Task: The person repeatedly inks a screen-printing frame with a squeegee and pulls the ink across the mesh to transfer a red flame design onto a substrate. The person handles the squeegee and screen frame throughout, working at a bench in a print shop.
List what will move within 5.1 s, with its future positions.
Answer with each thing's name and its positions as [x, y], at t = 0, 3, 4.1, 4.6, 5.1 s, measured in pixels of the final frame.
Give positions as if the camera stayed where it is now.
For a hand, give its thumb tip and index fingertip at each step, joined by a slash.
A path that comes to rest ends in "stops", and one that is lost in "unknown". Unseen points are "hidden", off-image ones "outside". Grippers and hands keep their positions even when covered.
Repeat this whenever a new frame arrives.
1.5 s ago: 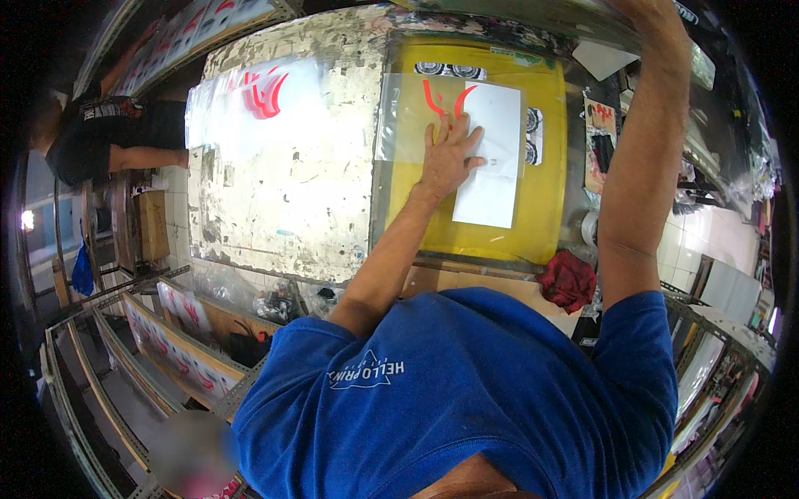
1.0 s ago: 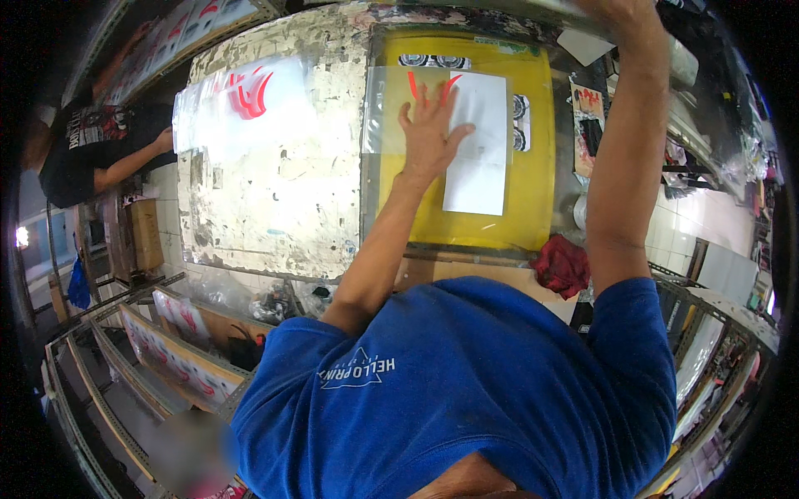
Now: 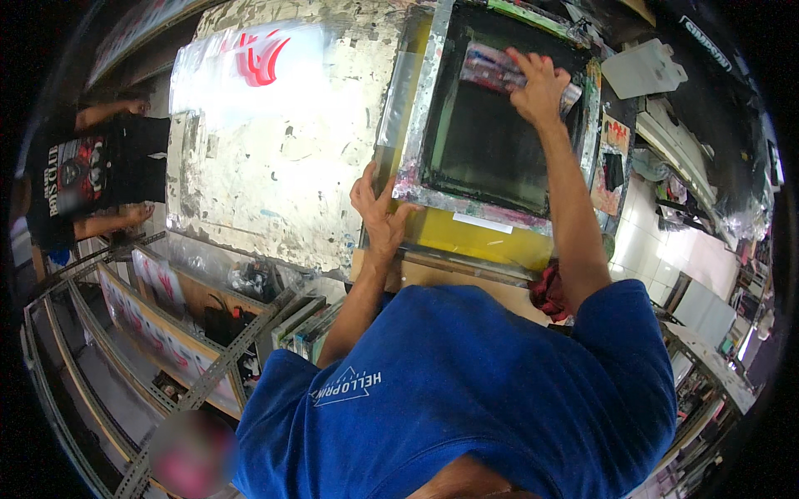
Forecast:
metal screen-printing frame: [497, 115] [604, 32] [601, 31] [598, 33] [572, 58]
clear plastic sheet with red flame: hidden hidden [443, 111] [456, 107] [397, 98]
left hand: [421, 204]/[394, 176] [255, 128]/[231, 133] [478, 151]/[480, 119] [495, 147]/[497, 117] [500, 133]/[456, 71]
right hand: [512, 86]/[508, 49] [657, 17]/outside [653, 10]/outside [649, 12]/outside [634, 56]/[641, 18]

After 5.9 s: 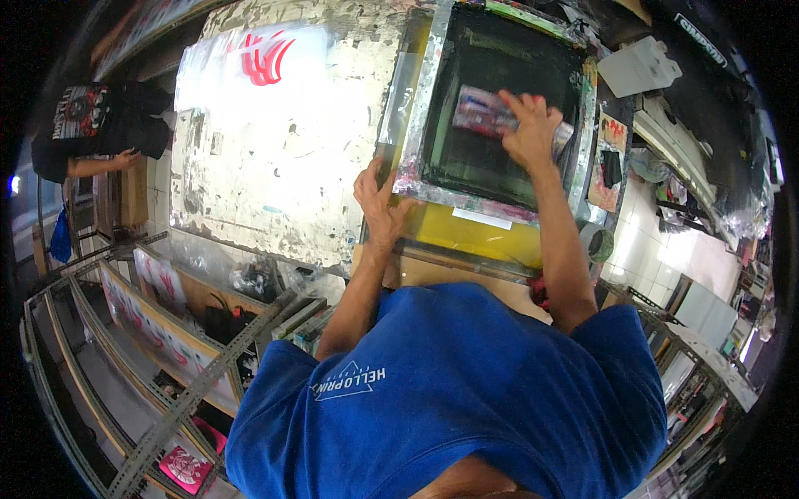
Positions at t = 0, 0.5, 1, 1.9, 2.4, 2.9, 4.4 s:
metal screen-printing frame: [499, 110] [493, 109] [508, 101] [633, 49] [590, 21] outside [592, 12]
ink-stained squeegee: [506, 119] [518, 22] [517, 116] hidden hidden hidden hidden
clear plastic sheet with red flame: [399, 97] [399, 97] [399, 97] [459, 111] [413, 110] [275, 173] hidden
left hand: [421, 201]/[397, 170] [422, 203]/[395, 169] [416, 187]/[392, 160] [408, 131]/[400, 129] [344, 136]/[342, 136] [297, 113]/[282, 104] [485, 152]/[488, 127]
right hand: [506, 128]/[501, 92] [520, 25]/[514, 1] [529, 127]/[531, 87] unknown

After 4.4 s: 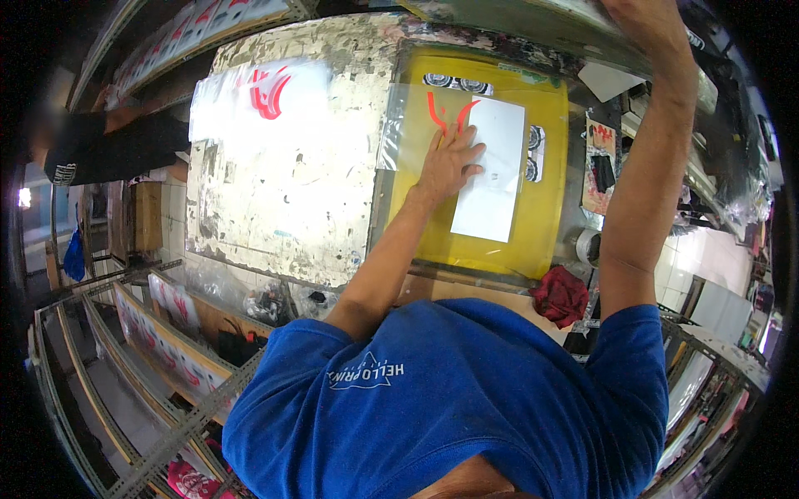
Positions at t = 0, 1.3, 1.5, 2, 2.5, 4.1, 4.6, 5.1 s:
metal screen-printing frame: [549, 20] [494, 119] [493, 129] [486, 128] [495, 131] hidden hidden hidden
ink-stained squeegee: hidden [498, 172] [486, 184] [500, 64] [514, 51] hidden hidden hidden
clear plastic sheet with red flame: [449, 130] [395, 126] [395, 126] [395, 126] [395, 126] [462, 135] [321, 160] [176, 95]
left hand: [480, 171]/[482, 147] [425, 212]/[399, 181] [421, 218]/[398, 191] [420, 224]/[396, 194] [417, 221]/[395, 192] [407, 141]/[405, 149] [271, 191]/[267, 195] [322, 127]/[316, 123]
right hand: outside [497, 178]/[494, 143] [487, 196]/[477, 159] [502, 74]/[493, 43] [514, 60]/[510, 36] unknown

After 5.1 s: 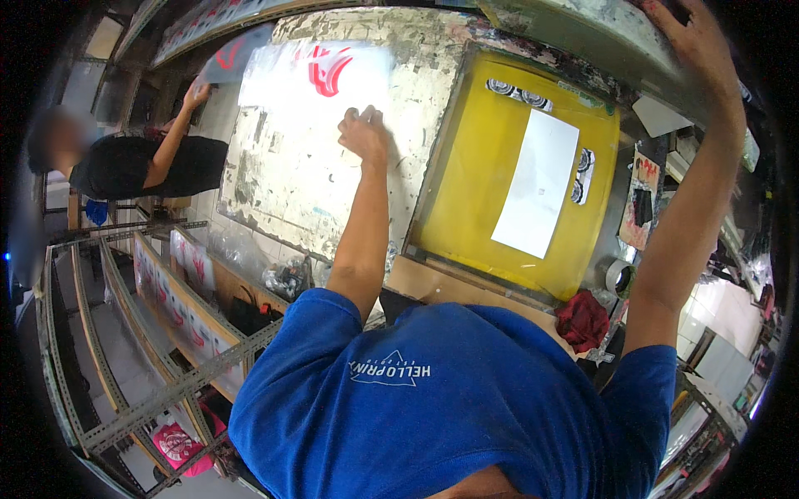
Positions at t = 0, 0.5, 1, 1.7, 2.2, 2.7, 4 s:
metal screen-printing frame: hidden [592, 32] [625, 59] [648, 80] [565, 118] [547, 141] [560, 128]
ink-stained squeegee: hidden hidden hidden hidden [570, 129] [538, 185] [559, 164]
clear plastic sheet with red flame: [322, 75] [338, 81] [483, 145] [505, 141] [502, 176] [502, 176] hidden
left hand: [376, 113]/[371, 108] [384, 115]/[382, 114] [506, 189]/[506, 158] [529, 185]/[532, 153] [487, 170]/[437, 113] [462, 222]/[445, 189] [464, 182]/[434, 147]

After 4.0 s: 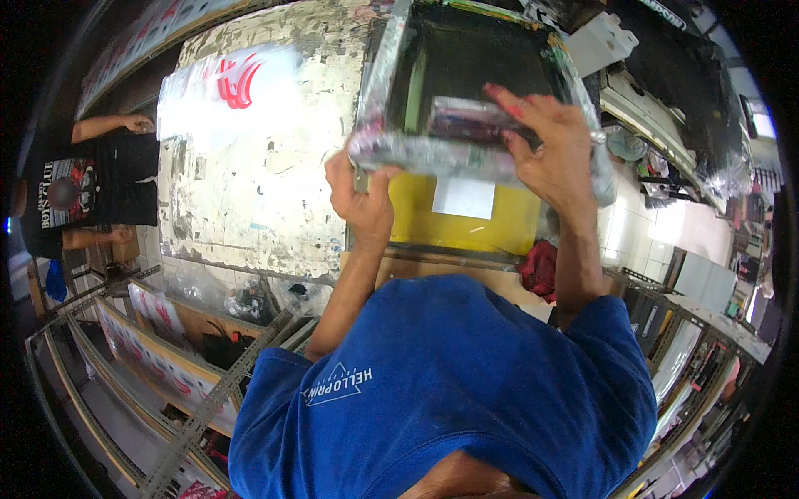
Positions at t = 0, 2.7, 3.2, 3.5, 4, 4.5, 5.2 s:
metal screen-printing frame: [481, 85] [542, 4] [555, 14] [554, 15] [544, 20] [528, 29] [474, 105]
ink-stained squeegee: [487, 122] hidden hidden hidden hidden hidden [475, 150]
clear plastic sheet with red flame: hidden [415, 112] [426, 110] [428, 111] [427, 110] [429, 110] [371, 106]
left hand: [391, 162]/[352, 133] [439, 156]/[441, 129] [453, 153]/[453, 123] [460, 152]/[459, 123] [460, 126]/[441, 90] [464, 167]/[454, 127] [409, 195]/[370, 158]
right hand: [510, 128]/[494, 86] outside outside outside outside outside [470, 158]/[466, 125]

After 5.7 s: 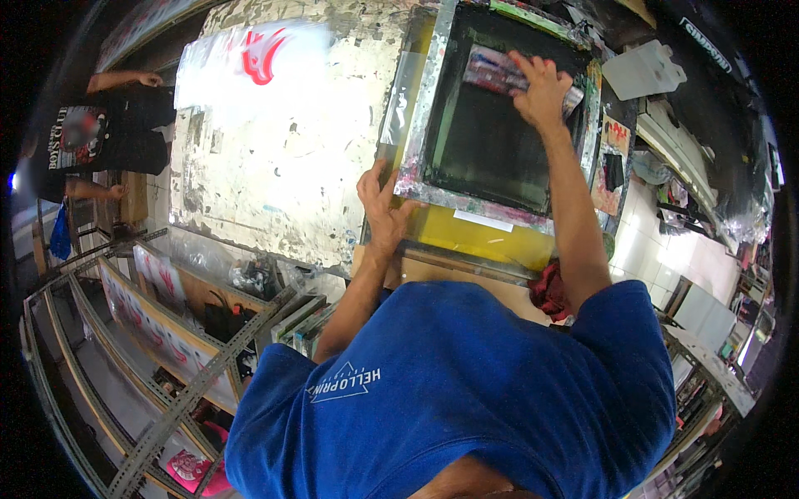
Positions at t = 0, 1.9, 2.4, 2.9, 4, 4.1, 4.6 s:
metal screen-printing frame: [502, 112] [619, 51] [589, 21] outside [592, 11] [593, 12] [608, 25]
clear plastic sheet with red flame: [402, 100] [465, 108] [366, 111] [259, 151] hidden hidden hidden
clear plastic sheet with red flame: hidden hidden hidden [251, 67] [378, 118] [400, 118] [458, 106]
left hand: [423, 202]/[399, 171] [405, 122]/[399, 125] [299, 132]/[299, 134] [288, 112]/[272, 105] [413, 140]/[404, 116] [433, 151]/[425, 123] [483, 154]/[485, 121]

